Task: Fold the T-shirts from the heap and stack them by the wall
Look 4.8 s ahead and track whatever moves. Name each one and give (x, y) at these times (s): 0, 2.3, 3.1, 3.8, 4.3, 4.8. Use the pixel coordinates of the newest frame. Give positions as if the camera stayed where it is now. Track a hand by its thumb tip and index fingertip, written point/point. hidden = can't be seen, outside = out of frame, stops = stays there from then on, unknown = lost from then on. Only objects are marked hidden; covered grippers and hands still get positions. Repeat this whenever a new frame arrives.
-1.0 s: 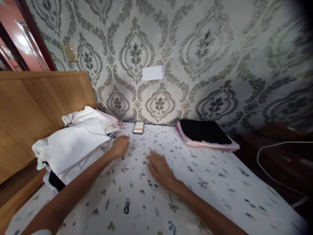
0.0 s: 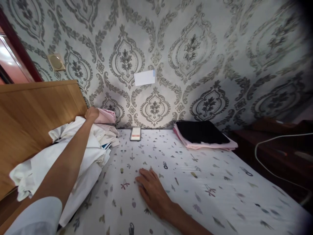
pink T-shirt with cartoon print: (104, 116) outside outside outside (183, 224) (178, 218)
left hand: (97, 107)/(96, 109) (106, 169)/(112, 164) (113, 199)/(111, 201) (121, 178)/(116, 178) (128, 160)/(127, 158) (126, 160)/(127, 159)
right hand: (143, 186)/(136, 182) (285, 184)/(291, 204) (235, 230)/(225, 227) (224, 178)/(223, 176) (217, 168)/(209, 160) (191, 162)/(188, 159)

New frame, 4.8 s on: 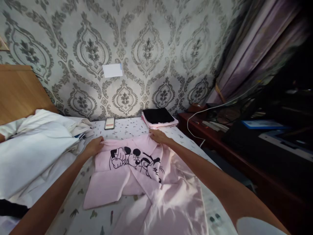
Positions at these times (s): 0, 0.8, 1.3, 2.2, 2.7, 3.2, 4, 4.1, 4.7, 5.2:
pink T-shirt with cartoon print: (142, 173) (140, 164) (140, 168) (132, 174) (134, 173) (136, 177) (142, 170) (142, 168) (136, 170) (137, 167)
left hand: (101, 144)/(102, 144) (97, 135)/(99, 132) (96, 166)/(97, 166) (66, 203)/(75, 205) (70, 205)/(78, 205) (121, 168)/(115, 175) (168, 138)/(170, 135) (164, 142)/(167, 137) (101, 136)/(101, 134) (100, 131)/(101, 131)
right hand: (151, 136)/(149, 135) (150, 129)/(148, 127) (177, 194)/(182, 193) (187, 230)/outside (208, 229)/(214, 233) (185, 171)/(185, 173) (190, 162)/(191, 163) (184, 157)/(182, 155) (153, 131)/(150, 126) (148, 120)/(146, 120)

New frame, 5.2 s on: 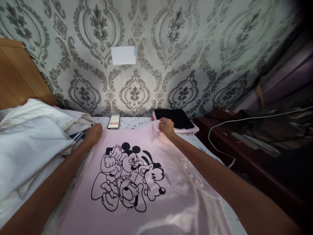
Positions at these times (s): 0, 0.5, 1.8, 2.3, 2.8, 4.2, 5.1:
pink T-shirt with cartoon print: (142, 181) (139, 180) (144, 192) (143, 204) (134, 203) (141, 179) (137, 188)
left hand: (101, 130)/(102, 130) (108, 134)/(110, 129) outside/(89, 210) outside (126, 198)/(130, 188) (152, 124)/(150, 125) (166, 146)/(163, 141)
right hand: (161, 124)/(157, 122) (155, 127)/(155, 120) (213, 219)/(218, 208) outside (201, 232)/(191, 211) (161, 145)/(158, 141) (159, 148)/(157, 141)

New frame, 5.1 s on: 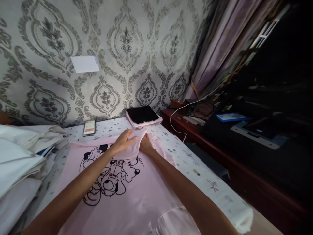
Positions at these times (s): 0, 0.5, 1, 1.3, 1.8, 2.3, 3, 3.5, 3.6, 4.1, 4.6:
pink T-shirt with cartoon print: (120, 180) (120, 181) (120, 182) (121, 184) (119, 187) (122, 194) (124, 190) (125, 191) (125, 191) (121, 193) (121, 193)
left hand: (136, 137)/(135, 134) (137, 136)/(134, 137) (141, 136)/(137, 137) (152, 149)/(151, 148) (79, 148)/(85, 145) (67, 162)/(73, 161) (93, 157)/(93, 148) (81, 154)/(79, 148) (95, 159)/(95, 153) (154, 203)/(159, 205) (151, 219)/(153, 218)
right hand: (135, 141)/(133, 136) (138, 137)/(135, 134) (144, 136)/(144, 133) (150, 134)/(146, 134) (151, 153)/(139, 149) (168, 163)/(164, 166) (145, 143)/(143, 137) (153, 142)/(153, 135) (156, 145)/(152, 138) (155, 161)/(149, 155) (157, 162)/(151, 156)

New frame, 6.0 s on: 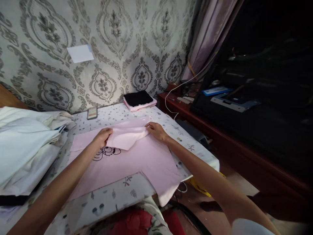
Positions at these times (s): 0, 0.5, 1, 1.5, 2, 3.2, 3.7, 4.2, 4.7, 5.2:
pink T-shirt with cartoon print: (121, 153) (120, 154) (120, 150) (118, 152) (118, 152) (118, 154) (110, 138) (115, 139) stops
left hand: (117, 129)/(113, 131) (111, 137)/(111, 128) (129, 152)/(131, 153) (123, 139)/(118, 130) (98, 136)/(93, 130) (64, 193)/(71, 189) (72, 147)/(71, 147) unknown
right hand: (147, 128)/(145, 129) (147, 129)/(145, 128) (149, 130)/(145, 127) (136, 141)/(134, 132) (136, 123)/(138, 119) unknown

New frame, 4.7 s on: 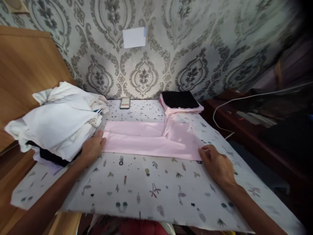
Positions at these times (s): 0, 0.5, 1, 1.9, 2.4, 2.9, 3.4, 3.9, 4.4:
left hand: (104, 138)/(103, 134) (115, 138)/(117, 134) (110, 135)/(107, 133) (104, 139)/(104, 134) (120, 141)/(122, 133) unknown
right hand: (201, 150)/(202, 149) (189, 145)/(187, 141) (193, 146)/(194, 140) (198, 147)/(196, 142) (196, 148)/(192, 150) (194, 148)/(191, 149) (199, 148)/(193, 147) (197, 148)/(194, 142) (195, 149)/(191, 148)

